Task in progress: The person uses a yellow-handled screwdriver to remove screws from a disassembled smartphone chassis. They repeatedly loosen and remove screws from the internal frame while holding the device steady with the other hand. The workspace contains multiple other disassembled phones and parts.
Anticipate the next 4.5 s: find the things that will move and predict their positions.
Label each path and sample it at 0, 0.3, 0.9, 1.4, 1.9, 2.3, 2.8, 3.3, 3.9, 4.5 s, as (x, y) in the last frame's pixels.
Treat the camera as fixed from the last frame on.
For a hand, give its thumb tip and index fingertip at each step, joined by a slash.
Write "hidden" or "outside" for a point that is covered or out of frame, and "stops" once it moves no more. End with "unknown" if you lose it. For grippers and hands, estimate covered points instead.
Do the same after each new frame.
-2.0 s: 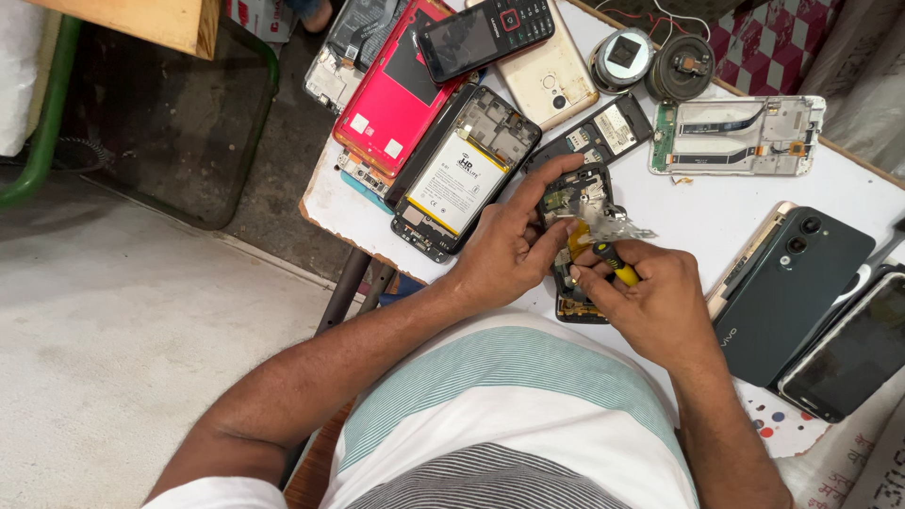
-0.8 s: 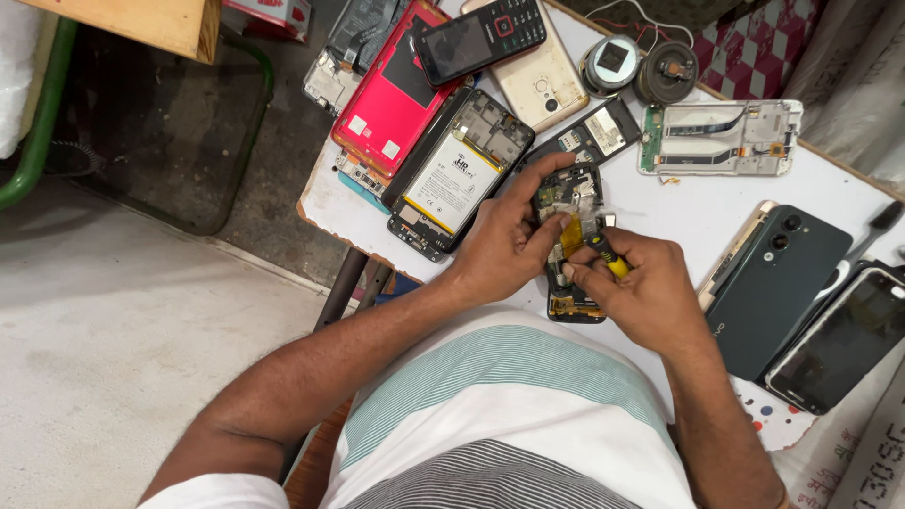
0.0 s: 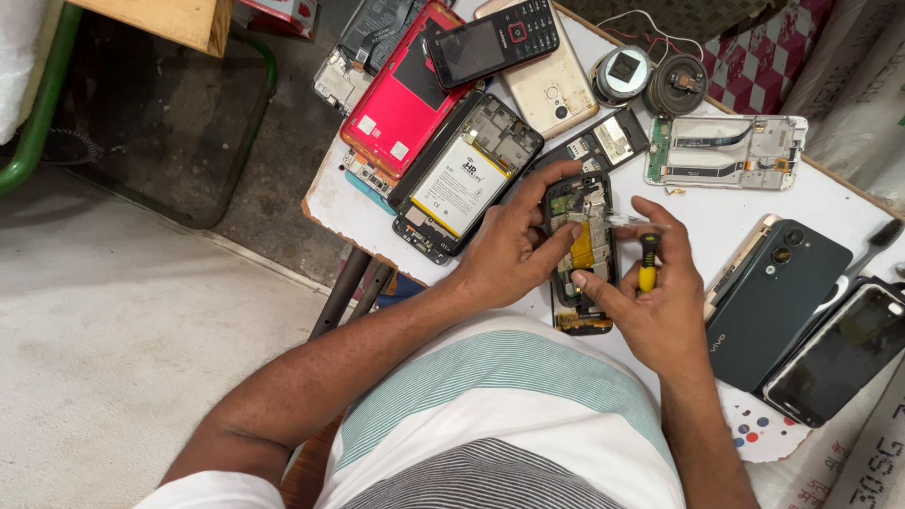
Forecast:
yellow-handled screwdriver: (648, 266) (643, 268) (639, 266) (635, 264) (641, 259) (639, 262) (634, 281) (654, 304) stops
black phone chassis with yellow tape: (581, 240) (582, 240) (582, 244) (582, 244) (587, 244) (587, 246) (585, 260) (608, 273) (619, 270) (617, 269)
left hand: (575, 228)/(575, 161) (574, 230)/(578, 166) (576, 232)/(581, 168) (575, 228)/(583, 164) (580, 228)/(584, 165) (580, 235)/(585, 170) (577, 242)/(583, 183) (596, 270)/(601, 201) (597, 307)/(601, 215) (588, 305)/(594, 214)
right hand: (581, 280)/(637, 204) (579, 283)/(628, 202) (575, 282)/(610, 207) (573, 277)/(602, 214) (579, 286)/(610, 207) (575, 286)/(602, 217) (573, 297)/(606, 227) (592, 310)/(627, 242) (598, 304)/(629, 252) (596, 306)/(625, 255)

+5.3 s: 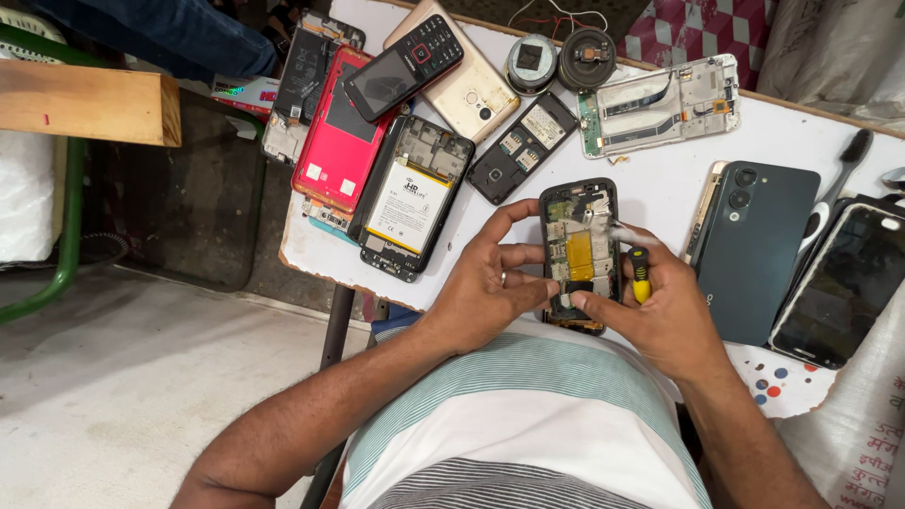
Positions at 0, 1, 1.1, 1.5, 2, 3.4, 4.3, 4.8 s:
yellow-handled screwdriver: (641, 280) (638, 292) (635, 295) (644, 281) (643, 296) (643, 299) (637, 289) (635, 292)
left hand: (551, 289)/(542, 210) (547, 299)/(550, 217) (545, 301)/(551, 219) (550, 296)/(545, 207) (541, 289)/(536, 206) (534, 312)/(548, 226) (526, 292)/(547, 224) (527, 295)/(545, 229)
right hand: (577, 299)/(594, 237) (573, 305)/(594, 259) (571, 305)/(587, 260) (573, 290)/(597, 241) (583, 295)/(606, 244) (587, 300)/(599, 249) (588, 293)/(606, 244) (585, 298)/(601, 249)

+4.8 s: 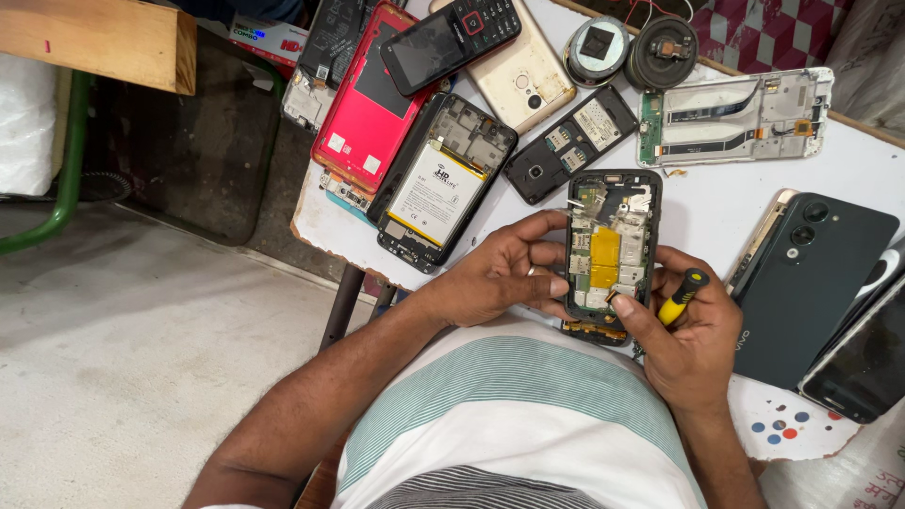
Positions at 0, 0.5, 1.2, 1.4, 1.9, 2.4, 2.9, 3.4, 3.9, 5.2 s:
yellow-handled screwdriver: (679, 300) (665, 292) (662, 289) (662, 287) (666, 269) (689, 272) (689, 294) (679, 302) (740, 57) (541, 313)
black phone chassis with yellow tape: (611, 249) (614, 247) (614, 251) (615, 252) (620, 254) (613, 232) (598, 224) (600, 215) (595, 251) (515, 407)
left hand: (562, 289)/(588, 221) (568, 294)/(586, 219) (567, 295)/(584, 219) (567, 296)/(584, 217) (568, 297)/(589, 216) (573, 284)/(588, 207) (566, 272)/(572, 197) (571, 267)/(573, 189) (572, 300)/(578, 231) (499, 435)/(506, 373)
right hand: (623, 299)/(646, 250) (604, 293)/(647, 240) (599, 288)/(631, 239) (596, 290)/(629, 248) (592, 289)/(624, 256) (659, 264)/(658, 240) (624, 288)/(662, 262) (617, 294)/(643, 258) (728, 75)/(752, 62) (549, 326)/(560, 323)

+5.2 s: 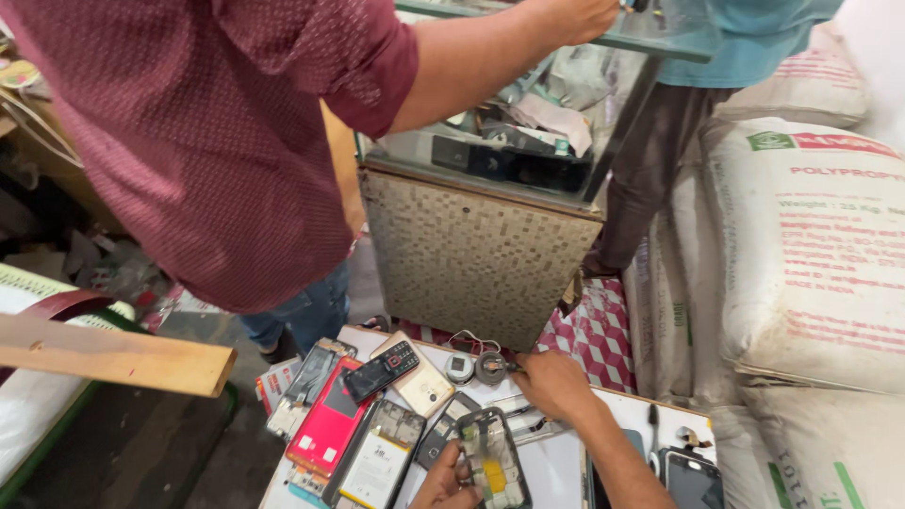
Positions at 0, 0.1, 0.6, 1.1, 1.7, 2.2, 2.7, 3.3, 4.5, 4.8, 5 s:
yellow-handled screwdriver: (509, 366) (517, 358) (611, 357) (581, 372) (675, 441) (677, 344) (645, 342) (661, 364) (727, 403) (697, 380) (684, 367)
black phone chassis with yellow tape: (492, 460) (495, 449) (531, 300) (538, 266) (535, 257) (554, 289) (540, 253) (541, 261) (542, 280) stops
black phone display panel: (557, 373) (557, 373) (557, 373) (557, 373) (571, 379) (560, 356) (547, 331) (557, 338) (617, 447) (599, 421) (586, 419)
left hand: (479, 490)/(481, 426) (484, 474)/(488, 412) (509, 333)/(519, 274) (511, 306)/(521, 243) (505, 297)/(516, 234) (518, 328)/(539, 272) (512, 303)/(522, 246) (516, 307)/(520, 246) (501, 294)/(523, 247) stops
right hand: (517, 378)/(526, 374) (523, 363)/(531, 357) (569, 337)/(580, 318) (544, 361)/(564, 340) (611, 445)/(610, 425) (635, 312)/(642, 304) (588, 312)/(618, 285) (595, 339)/(612, 306) (694, 409)/(682, 386) (632, 369)/(629, 342) (618, 359)/(614, 338)

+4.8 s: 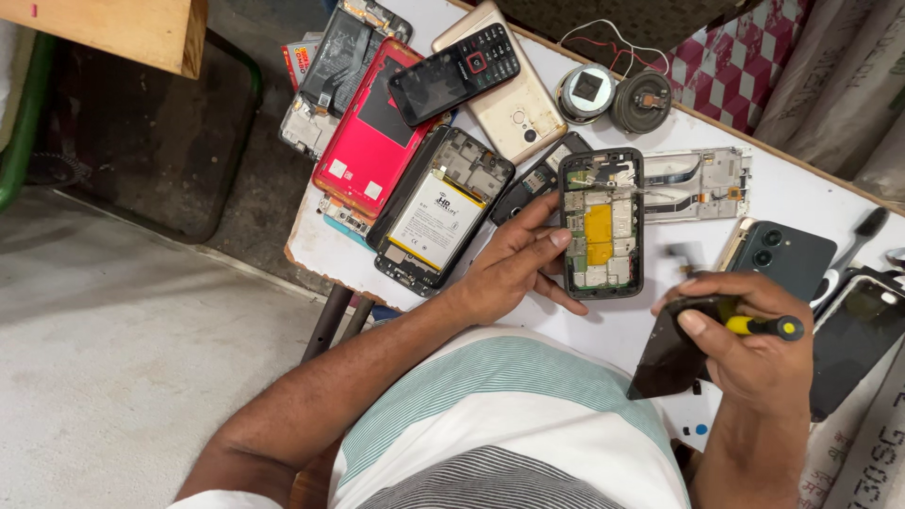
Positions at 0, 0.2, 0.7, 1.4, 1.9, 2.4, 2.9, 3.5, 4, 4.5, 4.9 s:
yellow-handled screwdriver: (756, 327) (745, 313) (696, 288) (649, 285) (628, 284) (629, 281) (635, 281) (647, 286) (645, 282) (615, 278) (607, 284)
black phone chassis with yellow tape: (602, 223) (600, 224) (599, 217) (598, 205) (603, 205) (602, 205) (607, 208) (601, 203) (606, 204) (609, 207) (615, 209)
black phone display panel: (679, 348) (674, 342) (613, 320) stops
left hand: (562, 234)/(579, 191) (562, 236)/(580, 191) (562, 236)/(574, 188) (567, 249)/(566, 180) (574, 264)/(571, 180) stops
right hand: (686, 316)/(685, 289) (673, 305)/(670, 284) (635, 264)/(635, 233) (615, 253)/(627, 238) (593, 257)/(610, 244) (599, 254)/(615, 245) (594, 256)/(608, 250) (604, 259)/(616, 244) (597, 255)/(614, 242) (590, 257)/(608, 255) (589, 257)/(607, 257)

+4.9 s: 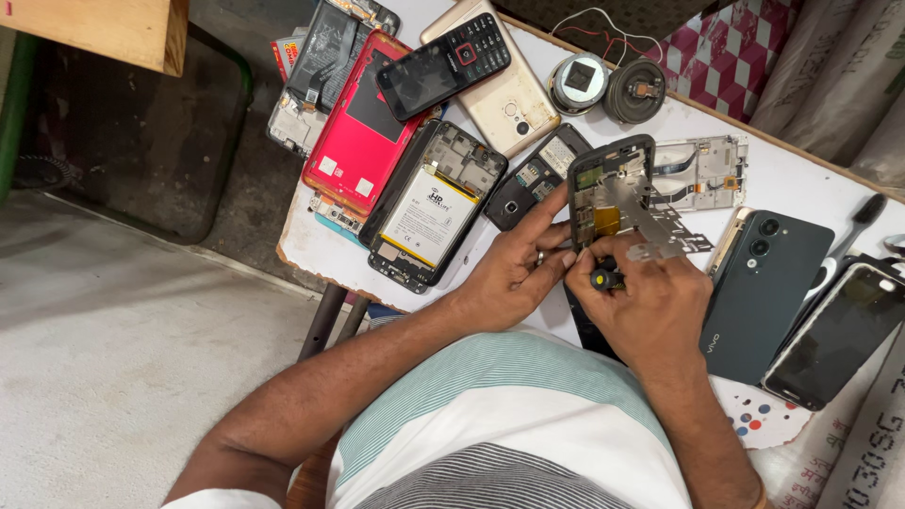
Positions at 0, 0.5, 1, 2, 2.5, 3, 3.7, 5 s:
yellow-handled screwdriver: (602, 279) (613, 282) (658, 297) (609, 282) (625, 292) (664, 291) (664, 274) (680, 281)
left hand: (567, 257)/(566, 178) (562, 257)/(567, 180) (566, 263)/(570, 178) (569, 261)/(570, 182) (568, 253)/(576, 189) (561, 234)/(574, 190) stops
right hand: (584, 252)/(603, 251) (596, 254)/(609, 249) (612, 256)/(626, 240) (588, 248)/(609, 239) (591, 253)/(604, 240) (612, 255)/(618, 240) (607, 243)/(621, 233) (626, 276)/(641, 257)

